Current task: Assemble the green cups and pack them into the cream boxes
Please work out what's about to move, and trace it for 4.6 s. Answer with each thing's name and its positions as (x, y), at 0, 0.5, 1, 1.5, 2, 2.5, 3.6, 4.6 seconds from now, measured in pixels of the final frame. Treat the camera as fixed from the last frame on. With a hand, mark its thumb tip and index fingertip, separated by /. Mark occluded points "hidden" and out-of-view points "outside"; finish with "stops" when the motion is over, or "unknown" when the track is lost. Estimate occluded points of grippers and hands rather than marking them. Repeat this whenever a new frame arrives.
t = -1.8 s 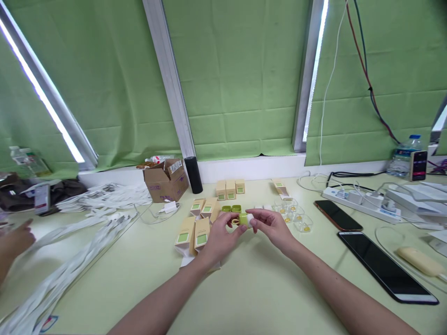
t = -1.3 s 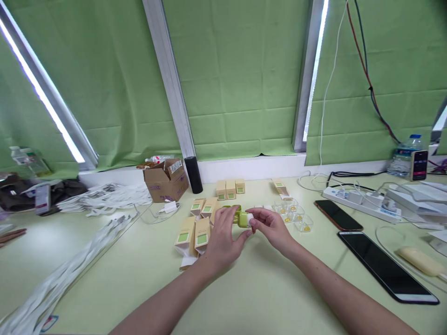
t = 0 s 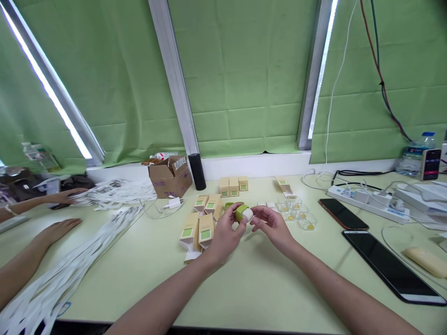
green cup: (241, 213) (244, 217) (243, 215) (245, 215) (246, 218) (246, 220) (251, 219) (235, 207)
small white insert: (248, 215) (251, 220) (250, 219) (252, 217) (251, 217) (252, 216) hidden (241, 207)
left hand: (246, 220)/(243, 204) (252, 216)/(254, 218) (250, 215)/(251, 216) (250, 216)/(253, 220) (248, 217)/(250, 226) (248, 216)/(252, 222) (245, 225)/(255, 214) (236, 206)/(239, 209)
right hand: (252, 218)/(250, 214) (253, 225)/(245, 212) (253, 223)/(243, 211) (253, 222)/(246, 209) (252, 222)/(245, 210) (252, 226)/(247, 206) (256, 211)/(255, 210) (317, 224)/(308, 222)

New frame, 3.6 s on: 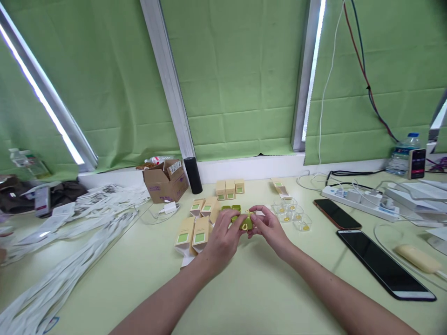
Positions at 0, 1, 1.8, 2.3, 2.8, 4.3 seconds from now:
green cup: (247, 222) (231, 211) stops
clear plastic cup with yellow mark: (302, 223) (299, 224) (251, 223) (249, 216) (267, 213) (244, 220)
left hand: (240, 228)/(250, 217) (231, 210)/(234, 213) (229, 208)/(234, 212) (224, 206)/(227, 209) (228, 209)/(234, 211) (232, 211)/(233, 207)
right hand: (251, 214)/(251, 213) (311, 225)/(303, 223) (249, 218)/(250, 224) (254, 208)/(255, 215) (273, 206)/(266, 202) (239, 227)/(245, 214)

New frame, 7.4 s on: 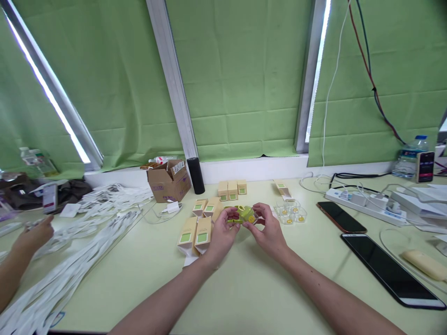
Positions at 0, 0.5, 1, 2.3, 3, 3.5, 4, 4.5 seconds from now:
green cup: (245, 214) (245, 215) (246, 213) (239, 219) (249, 233) (251, 235) stops
clear plastic cup with yellow mark: (250, 219) (249, 219) (251, 216) (244, 222) (249, 243) stops
cream box with green label: (282, 188) (282, 188) (282, 188) hidden (280, 187) (281, 185) (243, 176) (231, 191)
left hand: (242, 222)/(237, 211) (247, 223)/(240, 211) (242, 221)/(236, 208) (245, 223)/(240, 209) (248, 244)/(252, 229) (252, 246)/(253, 232) (235, 206)/(236, 199) (237, 203)/(230, 192)
right hand: (245, 222)/(253, 208) (246, 223)/(248, 209) (255, 212)/(249, 205) (250, 226)/(249, 205) (284, 199)/(283, 200) (285, 192)/(280, 190) (259, 210)/(247, 194) (257, 222)/(251, 213)

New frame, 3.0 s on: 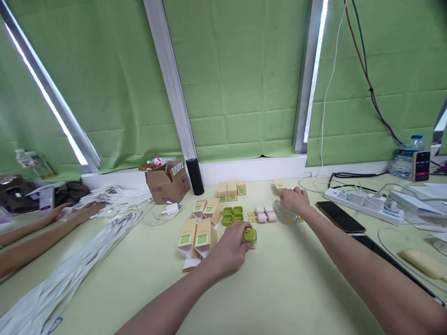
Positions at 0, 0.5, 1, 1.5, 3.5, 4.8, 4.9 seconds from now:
cream box with green label: (280, 187) (280, 186) (243, 177) (231, 192) (243, 206) stops
left hand: (249, 245)/(253, 230) (253, 247)/(254, 233) (235, 208)/(236, 200) (237, 204)/(230, 193) (236, 215)/(237, 208) (244, 221)/(240, 206) (240, 222)/(241, 205)
right hand: (284, 200)/(282, 201) (284, 192)/(279, 191) (259, 211)/(247, 195) (257, 223)/(251, 214) (254, 220)/(246, 213) (253, 222)/(251, 208) (253, 220)/(251, 207)

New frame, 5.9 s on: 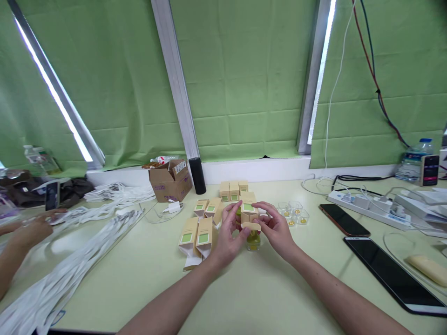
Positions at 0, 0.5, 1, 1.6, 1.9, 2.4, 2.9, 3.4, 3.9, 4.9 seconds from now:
green cup: (254, 238) (254, 238) (254, 238) (254, 238) (254, 238) (254, 238) (254, 238) (254, 238) (250, 237) (265, 209)
clear plastic cup with yellow mark: (254, 247) (254, 247) (254, 247) (254, 247) (254, 247) (254, 247) (254, 247) (254, 247) (251, 246) (264, 218)
cream box with green label: (248, 207) (246, 207) (245, 206) (247, 206) (246, 206) (245, 204) (244, 200) (235, 201) (226, 206) (245, 225)
left hand: (248, 227)/(242, 202) (243, 219)/(238, 205) (243, 219)/(238, 205) (246, 222)/(240, 206) (245, 222)/(240, 208) (243, 220)/(240, 209) (241, 221)/(238, 202) (238, 217)/(240, 206) (231, 210)/(219, 200) (246, 231)/(242, 214)
right hand: (255, 219)/(252, 207) (254, 224)/(251, 209) (251, 227)/(250, 210) (253, 224)/(251, 210) (253, 224)/(251, 211) (254, 221)/(249, 210) (252, 225)/(244, 211) (250, 239)/(240, 218) (251, 239)/(244, 237) (266, 215)/(267, 200)

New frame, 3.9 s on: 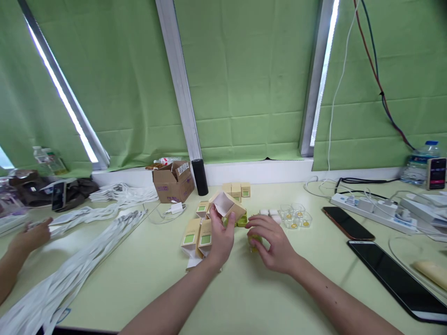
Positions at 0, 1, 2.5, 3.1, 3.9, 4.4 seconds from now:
green cup: (254, 238) (268, 210) (259, 213) (259, 218) (252, 228) (251, 233)
clear plastic cup with yellow mark: (254, 248) (267, 220) (259, 221) (257, 224) hidden hidden
cream box with green label: (228, 207) (247, 227) (252, 235) (252, 237) stops
left hand: (234, 211)/(221, 201) (249, 233)/(245, 216) (247, 225)/(249, 213) (240, 231)/(245, 210) stops
right hand: (254, 240)/(247, 239) (269, 217)/(270, 202) (263, 218)/(264, 207) (259, 226)/(262, 210) (257, 233)/(253, 229) (255, 229)/(252, 234)

